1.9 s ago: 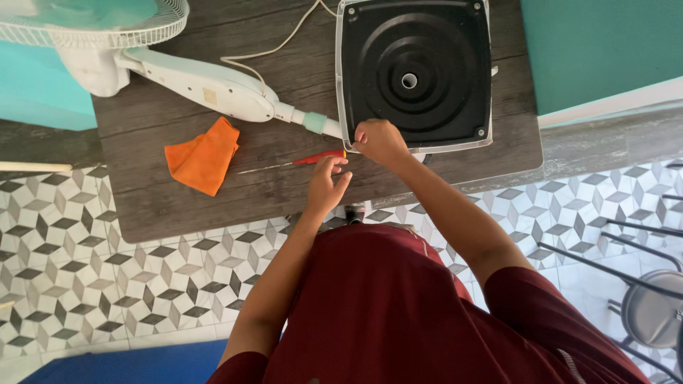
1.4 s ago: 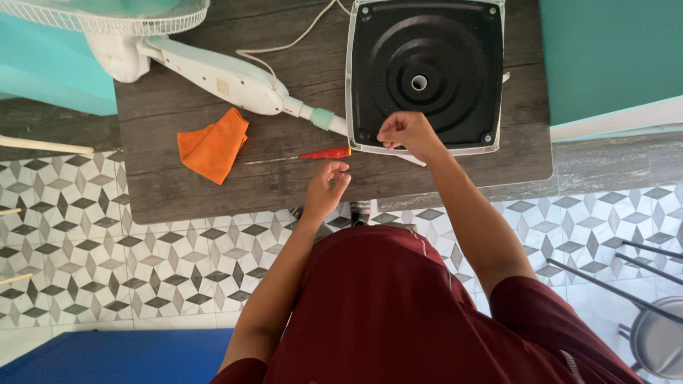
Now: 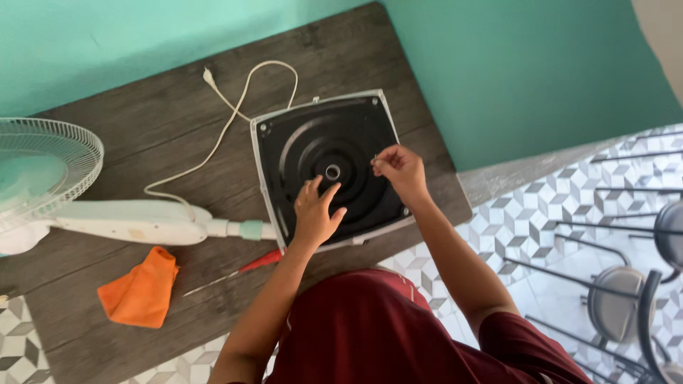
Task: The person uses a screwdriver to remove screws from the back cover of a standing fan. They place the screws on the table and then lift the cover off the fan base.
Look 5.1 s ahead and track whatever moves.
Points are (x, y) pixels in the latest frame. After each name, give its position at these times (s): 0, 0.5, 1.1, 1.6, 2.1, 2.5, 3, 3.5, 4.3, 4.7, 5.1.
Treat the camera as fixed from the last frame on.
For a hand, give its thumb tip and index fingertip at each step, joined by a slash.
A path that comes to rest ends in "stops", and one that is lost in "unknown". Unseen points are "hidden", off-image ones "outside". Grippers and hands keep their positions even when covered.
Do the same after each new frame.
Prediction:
red screwdriver with yellow cap: (248, 267) (248, 267) (248, 267) (248, 267) (248, 267) (248, 267) (280, 257) (402, 307) (564, 278) (542, 242) (526, 237)
small silver screw: (372, 162) (356, 52) stops
left hand: (344, 209)/(338, 182) (359, 209)/(342, 172) (361, 207)/(344, 171) (359, 206)/(343, 172) (351, 220)/(347, 195) (304, 261)/(286, 235) (286, 265)/(282, 258) (404, 317)/(409, 306) (419, 278)/(416, 262) (425, 225)/(426, 202) (425, 224)/(426, 211)
right hand: (378, 162)/(380, 159) (357, 56)/(359, 53) (349, 63)/(350, 58) (386, 82)/(391, 76) (415, 201)/(418, 193) (418, 278)/(422, 273) (429, 296)/(431, 290) (441, 320)/(444, 298) (605, 254)/(591, 259) (580, 222)/(566, 230) (564, 223)/(547, 228)

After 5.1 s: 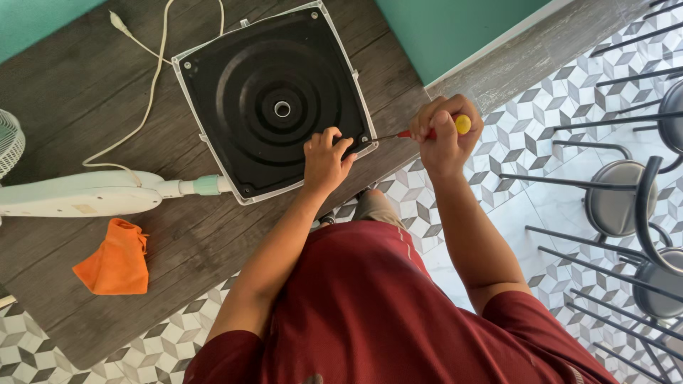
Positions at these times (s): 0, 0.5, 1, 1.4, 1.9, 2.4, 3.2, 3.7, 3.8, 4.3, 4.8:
red screwdriver with yellow cap: (409, 133) (408, 139) (402, 140) (403, 145) (402, 147) (403, 149) (410, 149) (409, 150) (406, 149) (365, 151) (373, 144)
left hand: (353, 156)/(350, 142) (339, 170)/(345, 122) (338, 173)/(344, 119) (336, 176)/(334, 116) (336, 176)/(334, 115) (336, 177)/(333, 115) (357, 147)/(367, 143) (351, 150)/(362, 145) (352, 150)/(362, 144) (309, 182)/(309, 122) (323, 176)/(310, 119)
right hand: (446, 112)/(439, 125) (447, 115)/(441, 128) (444, 119)/(437, 132) (446, 120)/(440, 135) (444, 122)/(438, 137) (446, 123)/(439, 138) (457, 126)/(447, 141) (454, 125)/(444, 138) (447, 125)/(438, 137) (366, 142)/(380, 132) (367, 142)/(384, 115)

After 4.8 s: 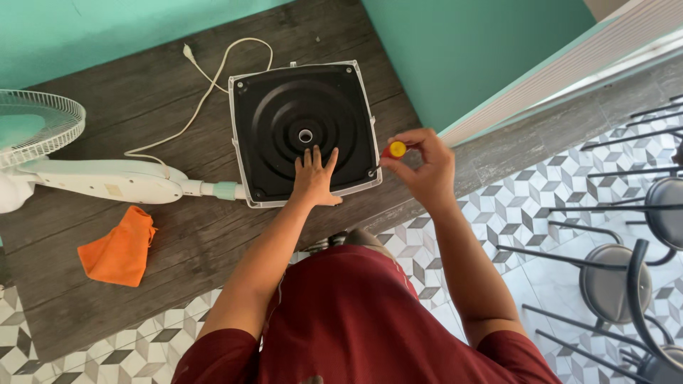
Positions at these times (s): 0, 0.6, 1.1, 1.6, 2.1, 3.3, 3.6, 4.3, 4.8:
red screwdriver with yellow cap: (386, 158) (402, 164) (397, 164) (401, 165) (412, 160) (414, 151) (416, 156) (424, 146) (416, 148)
left hand: (336, 201)/(334, 149) (327, 167)/(305, 137) (331, 167)/(302, 142) (337, 176)/(305, 149) (338, 169)/(307, 139) (342, 163)/(307, 139) stops
right hand: (382, 159)/(399, 138) (399, 172)/(410, 147) (397, 174)/(399, 154) (404, 171)/(409, 144) (416, 164)/(418, 143) (407, 154)/(417, 132) (404, 159)/(416, 139) (432, 146)/(428, 124) (416, 149)/(421, 129)

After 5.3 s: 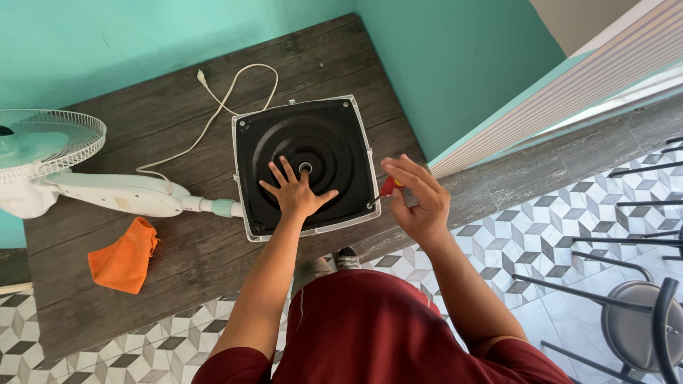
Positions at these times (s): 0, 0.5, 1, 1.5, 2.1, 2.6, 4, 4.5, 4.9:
left hand: (336, 194)/(305, 173) (336, 193)/(305, 172) (336, 195)/(305, 173) (337, 196)/(306, 173) (336, 195)/(305, 173) (335, 194)/(305, 173) (367, 209)/(370, 201) stops
right hand: (395, 187)/(389, 169) (396, 191)/(387, 175) (381, 187)/(386, 169) (380, 197)/(382, 178) (382, 188)/(391, 168) (393, 192)/(391, 172) (403, 190)/(399, 172) (398, 193)/(392, 176) (393, 188)/(394, 168)

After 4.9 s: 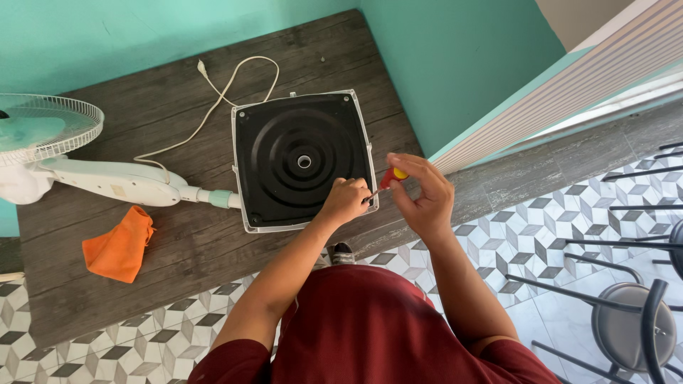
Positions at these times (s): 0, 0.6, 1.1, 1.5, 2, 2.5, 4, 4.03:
right hand: (392, 181)/(394, 162) (398, 183)/(397, 162) (398, 184)/(393, 160) (391, 187)/(392, 167) (389, 188)/(389, 167) (393, 190)/(386, 169) (407, 195)/(391, 178) (407, 195)/(391, 178)

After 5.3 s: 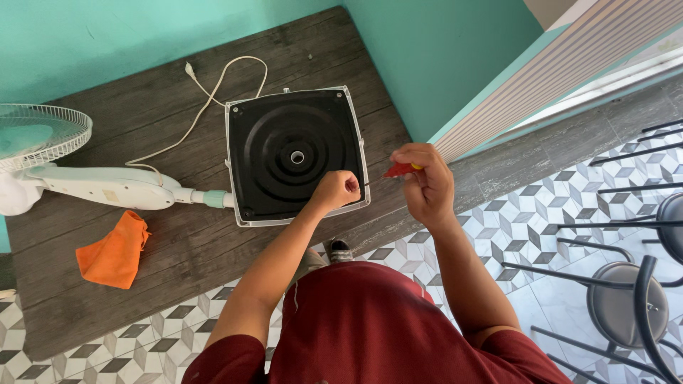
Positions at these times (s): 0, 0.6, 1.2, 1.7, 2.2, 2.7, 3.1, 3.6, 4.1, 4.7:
red screwdriver with yellow cap: (395, 171) (374, 191) (350, 173) (303, 158) (354, 161) (340, 167) (336, 161) (310, 148) (326, 134) hidden
small silver screw: (353, 188) (350, 186) (330, 179) (321, 167) (315, 158) (313, 160) (306, 153) (288, 152) (301, 139) hidden
left hand: (357, 193)/(354, 190) (347, 186)/(347, 183) (323, 180)/(326, 180) (283, 148)/(290, 150) (304, 179)/(303, 167) (313, 159)/(313, 156) (303, 154)/(302, 151) (287, 156)/(288, 152) (311, 162)/(308, 158) (318, 198)/(310, 170)
right hand: (415, 176)/(401, 160) (357, 194)/(348, 176) (327, 179)/(327, 172) (292, 152)/(294, 149) (337, 162)/(339, 158) (325, 168)/(326, 163) (318, 160)/(317, 150) (290, 150)/(288, 143) (304, 138)/(306, 136) (316, 74)/(323, 75)

